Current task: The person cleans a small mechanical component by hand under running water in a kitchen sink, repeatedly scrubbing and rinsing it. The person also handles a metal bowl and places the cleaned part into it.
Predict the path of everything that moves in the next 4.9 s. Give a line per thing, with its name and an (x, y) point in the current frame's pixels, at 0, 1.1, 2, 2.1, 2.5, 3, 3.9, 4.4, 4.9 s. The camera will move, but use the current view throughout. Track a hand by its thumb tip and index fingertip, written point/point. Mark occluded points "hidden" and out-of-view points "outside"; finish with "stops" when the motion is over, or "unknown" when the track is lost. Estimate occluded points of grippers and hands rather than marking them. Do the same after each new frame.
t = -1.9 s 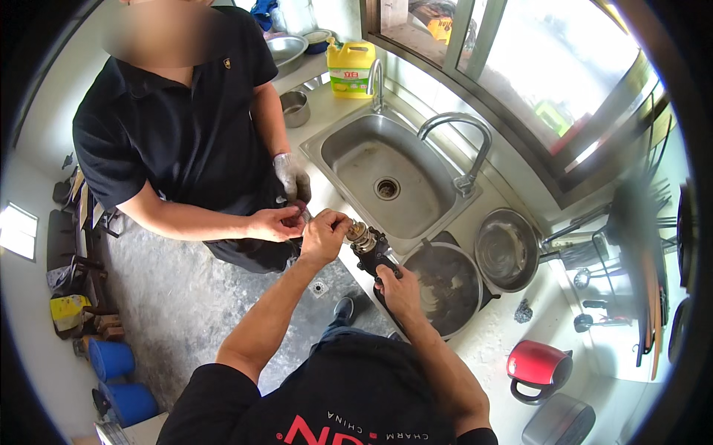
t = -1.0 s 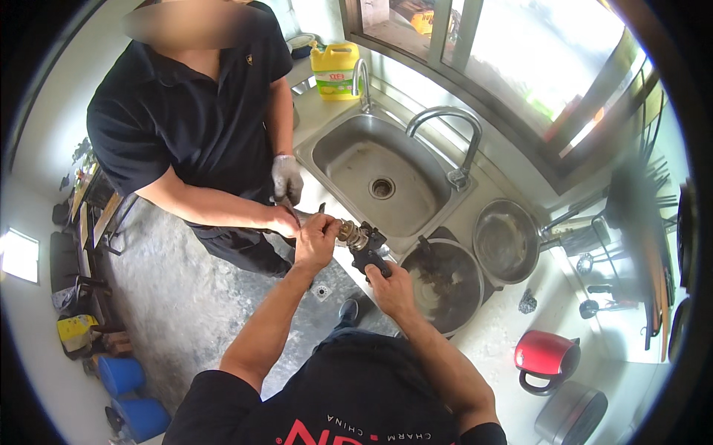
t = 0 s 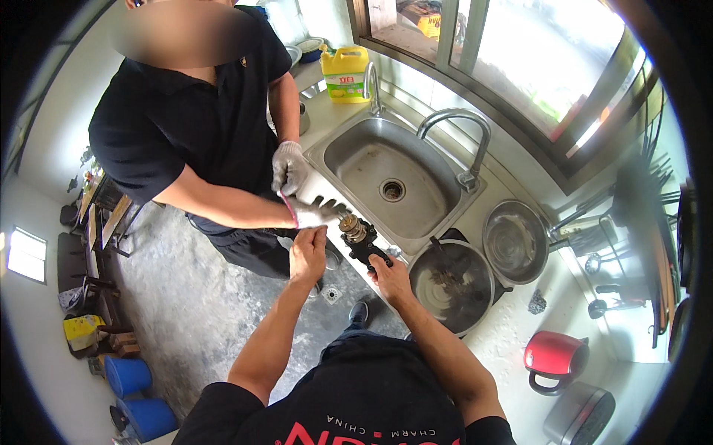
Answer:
black thermostat housing with brass spring valve: (361, 240) (345, 214) stops
left hand: (322, 230)/(322, 227) (343, 301)/(339, 305) (329, 332)/(323, 334) (324, 336)/(318, 338) (299, 340)/(290, 344) (316, 337)/(306, 340) (349, 330)/(340, 331) (354, 323)/(345, 324) (321, 337)/(315, 343)
right hand: (372, 255)/(370, 265) (376, 276)/(362, 292) (356, 329)/(346, 337) (358, 333)/(347, 338) (366, 340)/(351, 344) (385, 337)/(371, 340) (419, 353)/(417, 354) stops

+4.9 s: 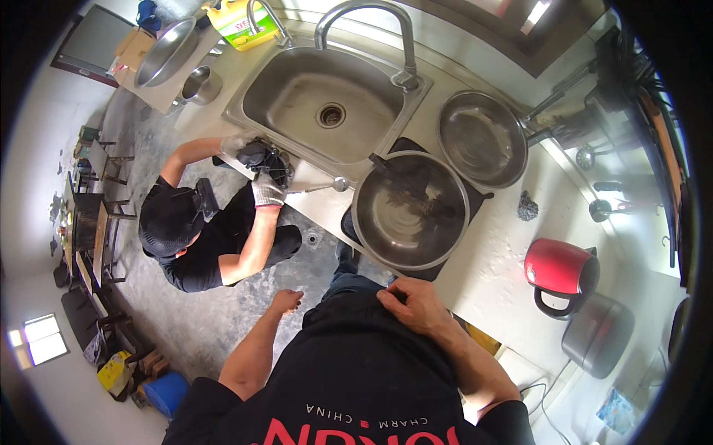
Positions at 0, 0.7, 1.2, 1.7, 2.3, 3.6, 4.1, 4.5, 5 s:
left hand: (303, 292)/(300, 300) (305, 286)/(302, 292) (303, 287)/(301, 295) (307, 294)/(308, 300) (307, 308)/(309, 314) (306, 305)/(308, 311) (306, 295)/(307, 301) (303, 290)/(302, 295) (325, 242)/(327, 245)
right hand: (381, 296)/(389, 297) (378, 295)/(386, 296) (375, 293)/(384, 295) (438, 171)/(446, 162) (380, 174)/(408, 162) (434, 180)/(450, 184) (414, 246)/(434, 251) (441, 232)/(453, 236) (441, 253)/(451, 250)

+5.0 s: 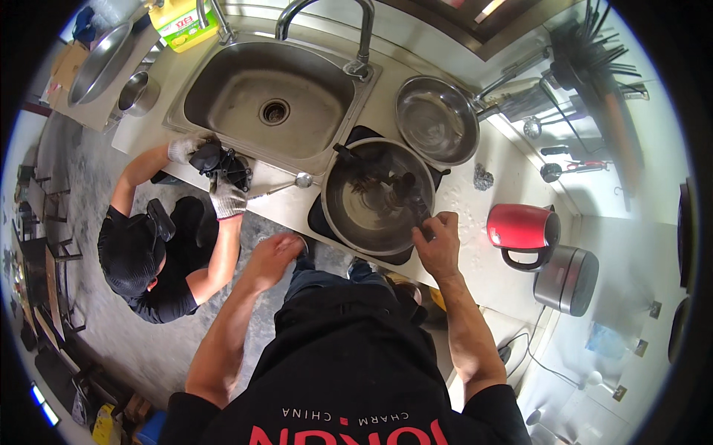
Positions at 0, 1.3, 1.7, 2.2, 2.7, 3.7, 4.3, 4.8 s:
black thermostat housing with spring valve and white label: (410, 197) (437, 181) (466, 205) (447, 254) (441, 254) (441, 258) (427, 255) (427, 254)
left hand: (301, 241)/(301, 245) (424, 169)/(408, 149) (455, 197)/(457, 172) (444, 245)/(460, 235) (441, 245)/(459, 239) (442, 253)/(462, 249) (431, 252)/(452, 246) (450, 246)/(445, 239)
right hand: (416, 232)/(425, 227) (456, 201)/(447, 210) (466, 241)/(457, 246) (429, 282)/(422, 283) (423, 281)/(415, 277) (420, 284)/(415, 278) (413, 282)/(398, 277) (411, 281)/(390, 282)

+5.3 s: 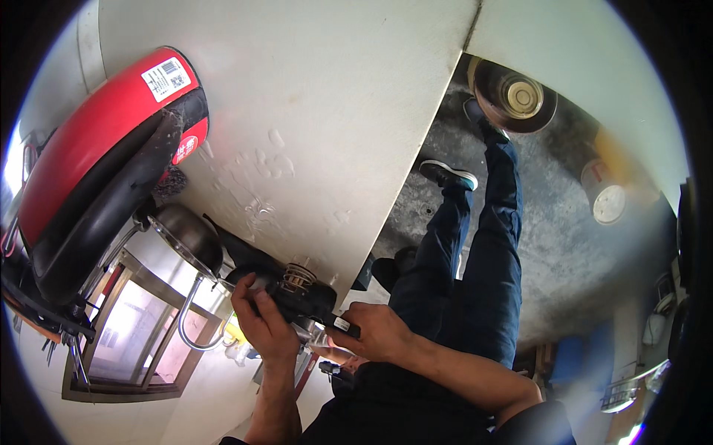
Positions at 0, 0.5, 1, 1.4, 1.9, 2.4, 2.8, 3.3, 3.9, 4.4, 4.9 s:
left hand: (257, 294)/(252, 276) (258, 293)/(251, 271) (258, 299)/(254, 281) (255, 299)/(261, 289) (258, 303)/(264, 294) (276, 298)/(265, 296) (273, 297)/(264, 295) (275, 297)/(264, 292) (279, 294)/(266, 288) (273, 293)/(239, 266) (273, 289)/(239, 260)
right hand: (332, 336)/(348, 329) (333, 336)/(347, 328) (335, 339)/(346, 326) (334, 342)/(347, 326) (339, 341)/(349, 326) (340, 340)/(349, 324) (338, 342)/(353, 320) (335, 347)/(362, 321) stops

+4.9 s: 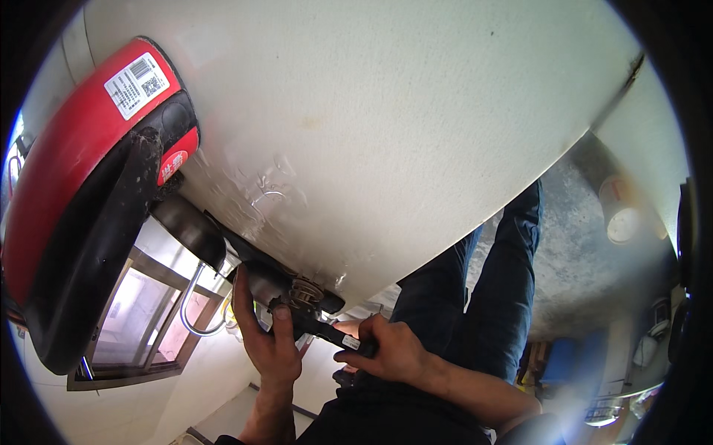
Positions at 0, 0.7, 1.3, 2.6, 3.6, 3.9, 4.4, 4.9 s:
left hand: (279, 308)/(241, 272) (251, 311)/(239, 270) (251, 305)/(235, 270) (283, 313)/(220, 267) (280, 312)/(232, 267) (282, 312)/(233, 267) stops
right hand: (339, 363)/(368, 334) (342, 355)/(355, 335) (340, 355)/(351, 329) (337, 346)/(353, 323) stops

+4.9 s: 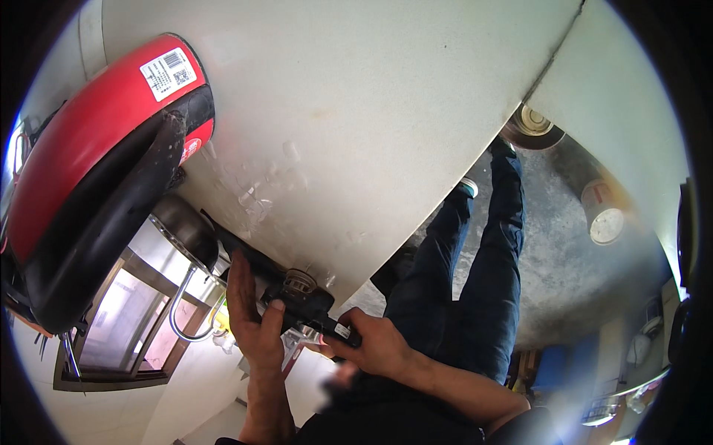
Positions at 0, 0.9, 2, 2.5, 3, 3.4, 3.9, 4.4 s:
black thermostat housing with spring valve and white label: (296, 305) (297, 305) (303, 298) (298, 307) (328, 254) (309, 263) (303, 284) (306, 284)
left hand: (277, 306)/(236, 259) (277, 307)/(237, 260) (283, 298)/(273, 265) (250, 361)/(241, 332) (239, 351)/(252, 334) (246, 352)/(245, 338) (245, 359)/(245, 342) (247, 356)/(253, 335)
right hand: (329, 340)/(345, 323) (329, 340)/(346, 325) (331, 342)/(339, 323) (325, 377)/(283, 365) (316, 377)/(288, 362) (280, 394)/(288, 358) (285, 395)/(295, 376) (292, 392)/(301, 372)

